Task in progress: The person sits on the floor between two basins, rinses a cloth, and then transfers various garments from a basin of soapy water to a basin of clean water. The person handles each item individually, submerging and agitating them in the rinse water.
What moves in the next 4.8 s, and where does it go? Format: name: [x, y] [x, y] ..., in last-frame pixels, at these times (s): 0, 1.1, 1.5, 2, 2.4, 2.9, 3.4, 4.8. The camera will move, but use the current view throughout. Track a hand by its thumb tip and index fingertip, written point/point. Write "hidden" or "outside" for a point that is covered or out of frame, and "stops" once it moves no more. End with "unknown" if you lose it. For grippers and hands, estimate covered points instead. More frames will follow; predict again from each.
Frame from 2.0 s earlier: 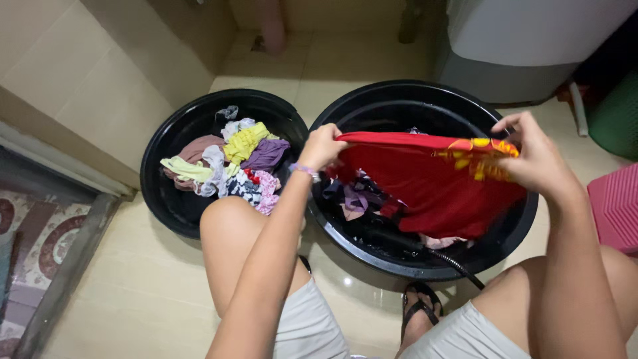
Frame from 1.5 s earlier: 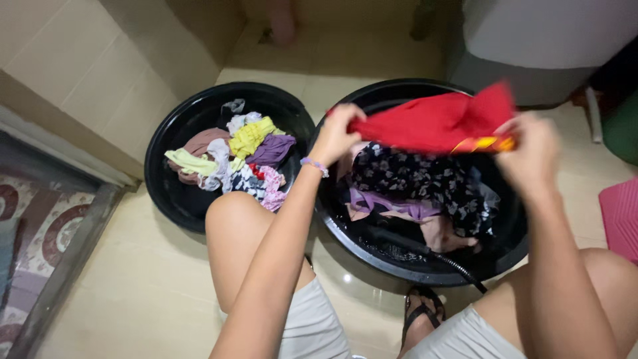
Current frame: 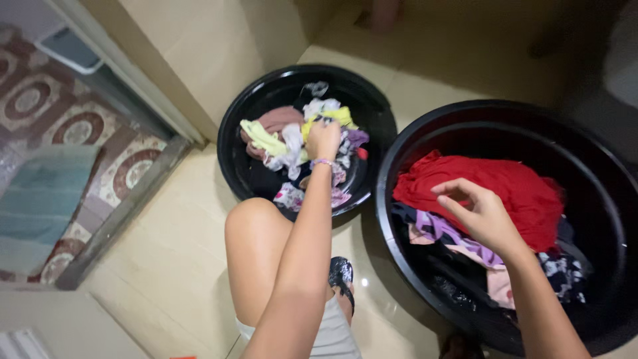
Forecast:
navy and white striped garment: [341, 155] [542, 265] [546, 258] [570, 254] [625, 210] [493, 221] [519, 235] [519, 235]
pink floral garment: [336, 184] [336, 184] [336, 184] [336, 184] [336, 184] [336, 184] [334, 190] [515, 215]
left hand: [335, 123]/[330, 127] [487, 238]/[497, 217] [448, 200]/[469, 185] [440, 177]/[430, 169] [478, 140]/[471, 133] [428, 181]/[426, 155] [323, 165]/[322, 161] [495, 178]/[492, 181]
right hand: [441, 201]/[436, 192] [580, 268]/[589, 251] [637, 252]/[630, 250] outside outside [537, 243]/[545, 229] [438, 206]/[435, 193] [550, 209]/[549, 195]

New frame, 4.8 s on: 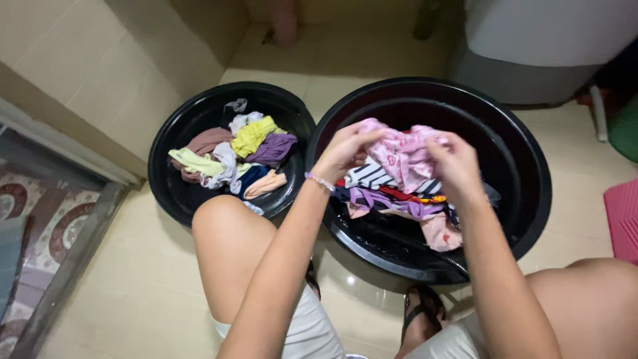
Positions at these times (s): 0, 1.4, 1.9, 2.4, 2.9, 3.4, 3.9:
pink floral garment: [402, 152] [389, 153] [368, 136] stops
yellow ruffled garment: [253, 136] [253, 136] [253, 136] [262, 114] [281, 105] [399, 152] [413, 157]
left hand: [378, 126]/[379, 130] [343, 149]/[341, 140] [252, 141]/[248, 126] [266, 132]/[254, 119] [262, 80]/[265, 87] [371, 126]/[382, 125] [372, 109]/[379, 110]
right hand: [428, 140]/[427, 130] [429, 161]/[429, 146] [364, 156]/[361, 146] [355, 169]/[351, 163] [367, 151]/[368, 143] [446, 149]/[451, 138] [470, 148]/[477, 145]

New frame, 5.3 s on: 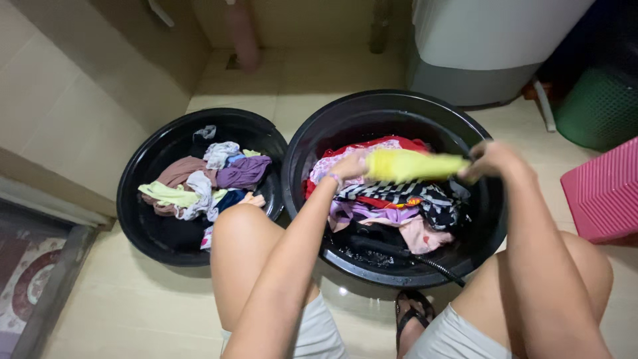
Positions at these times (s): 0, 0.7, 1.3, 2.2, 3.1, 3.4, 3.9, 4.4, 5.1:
yellow ruffled garment: [411, 166] [409, 179] stops
purple garment: [244, 173] [244, 173] [240, 159] [315, 194] [448, 177] [442, 176] [409, 145] [422, 103] [363, 154]
left hand: [371, 166]/[373, 153] [225, 175]/[225, 172] [245, 182]/[233, 176] [368, 152]/[370, 163] [401, 208]/[400, 186] [366, 170]/[373, 156] [283, 104]/[285, 99] [330, 104]/[331, 95] [227, 177]/[229, 181]
right hand: [462, 175]/[472, 154] [325, 192]/[319, 184] [318, 194]/[315, 191] [330, 185]/[333, 165] [462, 163]/[453, 160] [488, 156]/[485, 164] [502, 148]/[498, 134] [500, 115]/[504, 93] [345, 175]/[340, 169]

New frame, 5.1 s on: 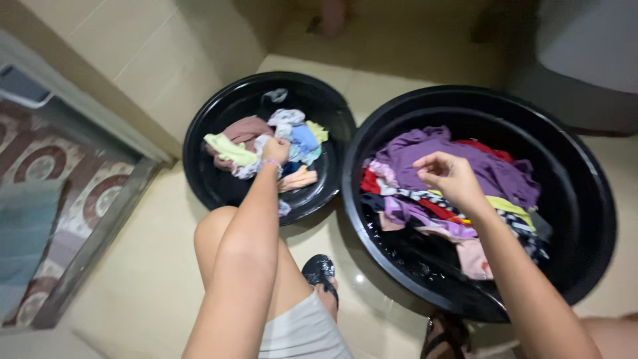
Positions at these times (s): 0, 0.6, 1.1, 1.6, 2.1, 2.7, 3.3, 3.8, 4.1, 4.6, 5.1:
peach garment: [298, 178] [298, 178] [293, 167] [298, 179] [399, 123] [554, 191] [507, 209] [504, 201] [506, 204] [572, 234] [499, 246]
left hand: [289, 140]/[289, 145] [300, 182]/[286, 167] [308, 180]/[303, 157] [311, 177]/[307, 173] [394, 134]/[384, 125] [455, 197]/[440, 164] [473, 186]/[473, 179] [445, 148]/[449, 142] [420, 136]/[430, 130] [451, 237]/[455, 228] [351, 160]/[347, 153]
right hand: [420, 176]/[416, 167] [392, 181]/[387, 177] [389, 178]/[383, 176] [397, 180]/[390, 176] [423, 186]/[430, 161] [564, 185]/[566, 179] [532, 211]/[538, 192] [557, 202]/[574, 204] [595, 177]/[595, 195] outside [451, 188]/[451, 178]

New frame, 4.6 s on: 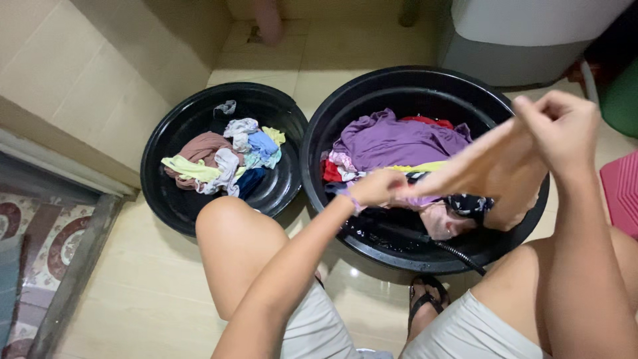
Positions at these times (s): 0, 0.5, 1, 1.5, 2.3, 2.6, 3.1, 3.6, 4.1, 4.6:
peach garment: [493, 170] [449, 195] stops
small white garment: [225, 170] [225, 170] [229, 161] [242, 146] [327, 128] [374, 137] [388, 148] [382, 167] [381, 179] [382, 119]
left hand: [401, 195]/[404, 187] [305, 149]/[302, 145] [221, 161]/[207, 152] [247, 140]/[243, 148] [273, 100]/[313, 133] [353, 152]/[355, 149] [359, 118]/[356, 117] [365, 136]/[368, 144] [341, 157]/[354, 164] [340, 108]/[344, 111]
right hand: [527, 109]/[533, 121] [391, 153]/[392, 146] [290, 174]/[286, 173] [284, 165]/[281, 164] [316, 140]/[320, 117] [379, 119]/[370, 121] [418, 168]/[421, 174] [401, 146]/[393, 150] [386, 143]/[383, 145] [392, 125]/[395, 124]

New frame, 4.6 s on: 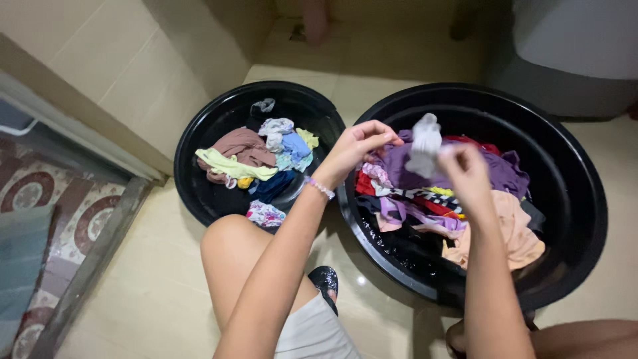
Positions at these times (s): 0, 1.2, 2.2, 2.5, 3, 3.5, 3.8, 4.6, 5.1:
white garment with colorful print: [265, 213] [298, 186] [491, 181] [455, 183] [430, 182] [438, 179] stops
pale lime garment: [233, 166] [233, 166] [233, 166] [233, 166] [233, 166] [233, 166] [236, 161] [310, 161] [421, 144]
left hand: [390, 135]/[394, 138] [297, 160]/[286, 167] [432, 175]/[423, 176] [386, 139]/[386, 151] [374, 153]/[362, 155] [266, 161]/[260, 157] [260, 184]/[260, 165] [311, 127]/[301, 135] [405, 160]/[417, 139]
right hand: [441, 156]/[443, 155] [354, 187]/[349, 177] [543, 157]/[540, 150] [598, 160]/[606, 158] [492, 187]/[512, 169] [373, 179]/[372, 166] [345, 190]/[342, 177] [364, 182]/[360, 172] [435, 187]/[435, 173]

